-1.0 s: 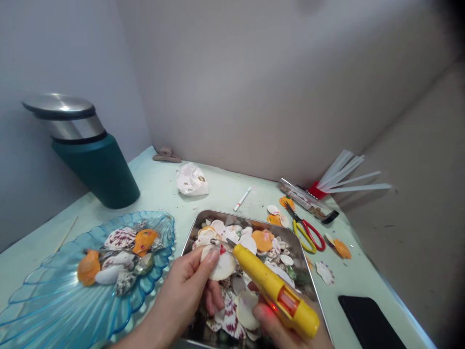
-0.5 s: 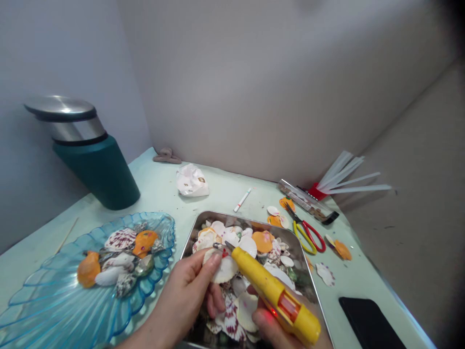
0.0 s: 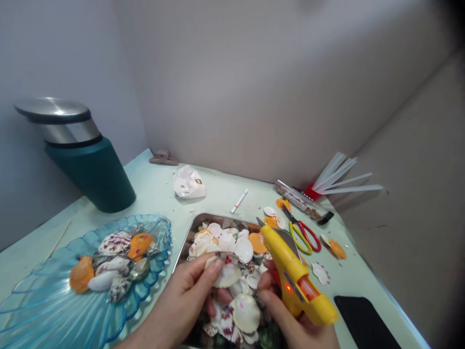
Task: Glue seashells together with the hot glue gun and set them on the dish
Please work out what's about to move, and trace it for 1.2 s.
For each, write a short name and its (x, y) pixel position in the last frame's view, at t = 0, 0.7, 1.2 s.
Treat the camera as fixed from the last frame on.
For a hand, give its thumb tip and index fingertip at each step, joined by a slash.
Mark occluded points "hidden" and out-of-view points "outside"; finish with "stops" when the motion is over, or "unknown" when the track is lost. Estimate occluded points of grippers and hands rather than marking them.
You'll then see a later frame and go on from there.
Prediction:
white scallop shell with metal pin: (225, 271) (240, 302) (237, 301)
left hand: (227, 262)/(225, 282) (238, 280)/(238, 268) (234, 273)/(239, 272)
right hand: (262, 288)/(263, 274) (259, 289)/(259, 286) (258, 294)/(259, 287)

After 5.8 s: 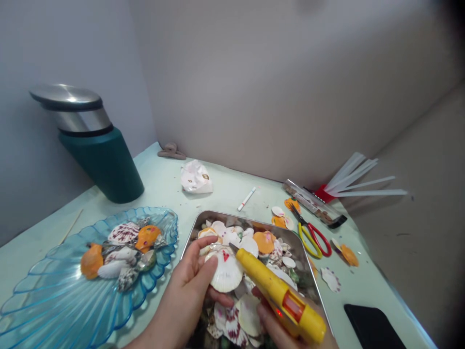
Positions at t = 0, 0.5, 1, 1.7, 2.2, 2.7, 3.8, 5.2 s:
yellow hot glue gun: hidden hidden (300, 282) (293, 285) (294, 286) (296, 287) (294, 283) (290, 298)
white scallop shell with metal pin: (225, 270) (223, 271) (234, 287) (243, 304) (241, 305) (242, 307) (243, 303) (227, 272)
left hand: (222, 253)/(215, 238) (225, 254)/(214, 238) (236, 266)/(227, 247) (244, 274)/(241, 263) (242, 272)/(239, 266) (241, 272)/(239, 268) (243, 276)/(239, 265) (229, 256)/(230, 254)

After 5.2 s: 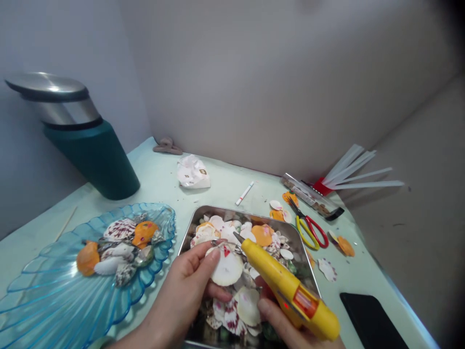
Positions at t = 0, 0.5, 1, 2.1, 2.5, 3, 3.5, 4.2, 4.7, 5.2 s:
yellow hot glue gun: (288, 289) (274, 294) (275, 296) (277, 290) (277, 291) (278, 288) (294, 279) (299, 280) (299, 280) (301, 275)
white scallop shell with metal pin: (225, 266) (225, 267) (223, 266) (223, 264) (224, 264) (221, 261) (229, 267) (245, 301) (244, 307) (243, 304)
left hand: (227, 250)/(229, 248) (229, 256)/(222, 236) (227, 253)/(218, 235) (223, 253)/(214, 234) (223, 253)/(215, 234) (221, 251)/(211, 233) (230, 257)/(224, 244) (250, 276)/(255, 298) (248, 278)/(245, 323) (245, 274)/(244, 318)
right hand: (260, 297)/(258, 295) (253, 305)/(250, 298) (254, 306)/(250, 301) (257, 300)/(251, 296) (257, 302)/(254, 300) (258, 297)/(251, 292) (266, 283)/(267, 276) (267, 287)/(268, 284) (267, 290)/(267, 284) (270, 288)/(267, 276)

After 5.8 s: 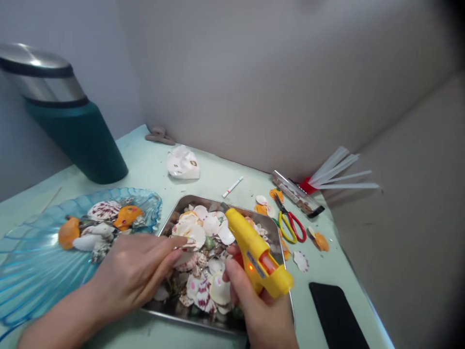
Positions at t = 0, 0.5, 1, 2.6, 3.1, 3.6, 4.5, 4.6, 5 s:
yellow hot glue gun: (257, 254) (248, 254) (232, 256) hidden hidden (252, 254) (248, 250) (244, 250) (233, 252)
white scallop shell with metal pin: (183, 247) (196, 279) (183, 278) (201, 264) (201, 263) (199, 285) (200, 279) (198, 270) (192, 254)
left hand: (180, 255)/(190, 246) (198, 280)/(184, 286) (182, 254)/(171, 282) (194, 274)/(212, 260) (196, 281)/(213, 264) (185, 302)/(210, 264) (195, 308)/(205, 242) (195, 294)/(199, 235) (193, 274)/(190, 222)
right hand: (229, 259)/(228, 252) (218, 268)/(223, 259) (206, 272)/(210, 259) unknown

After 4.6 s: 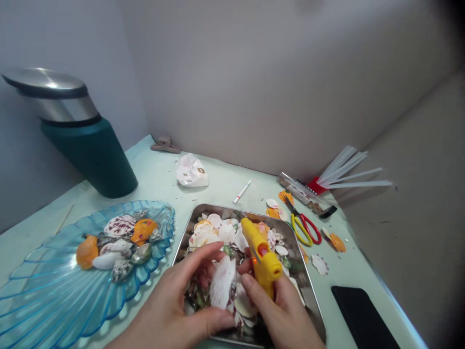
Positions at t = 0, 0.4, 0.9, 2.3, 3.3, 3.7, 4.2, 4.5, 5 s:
yellow hot glue gun: (266, 259) (252, 260) (248, 241) stops
white scallop shell with metal pin: (223, 283) (216, 268) (205, 267) (211, 273) (207, 283) (209, 280) (207, 282) (205, 278) (217, 258)
left hand: (224, 310)/(219, 246) (221, 289)/(209, 233) (211, 278)/(195, 225) (211, 273)/(198, 221) (204, 261)/(201, 235) (206, 259)/(203, 235) (204, 258)/(199, 234) (202, 254)/(197, 233) (205, 261)/(194, 230)

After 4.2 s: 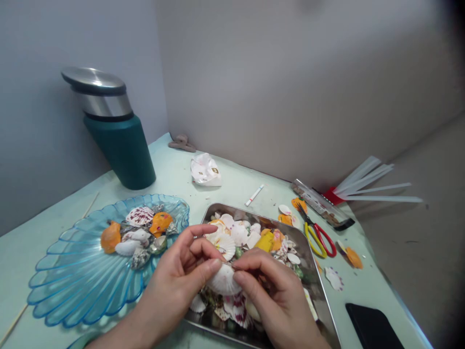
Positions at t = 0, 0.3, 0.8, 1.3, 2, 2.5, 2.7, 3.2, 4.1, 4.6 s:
white scallop shell with metal pin: (225, 279) (223, 275) (234, 257) (229, 258) (226, 284) (224, 287) (224, 287) (223, 282) (223, 288) (221, 286)
left hand: (223, 255)/(216, 232) (221, 251)/(214, 230) (222, 258)/(212, 227) (224, 258)/(218, 221) (225, 259)/(218, 224) (226, 261)/(219, 226) (227, 262)/(219, 226) (227, 257)/(220, 229) (228, 259)/(221, 233) (231, 260)/(219, 232)
right hand: (239, 273)/(234, 277) (236, 277)/(233, 275) (247, 262)/(245, 261) (239, 276)/(231, 255) (244, 270)/(236, 262) (246, 277)/(229, 263) (245, 276)/(232, 262) (242, 275)/(234, 267) (242, 271)/(241, 287) (245, 273)/(234, 259)

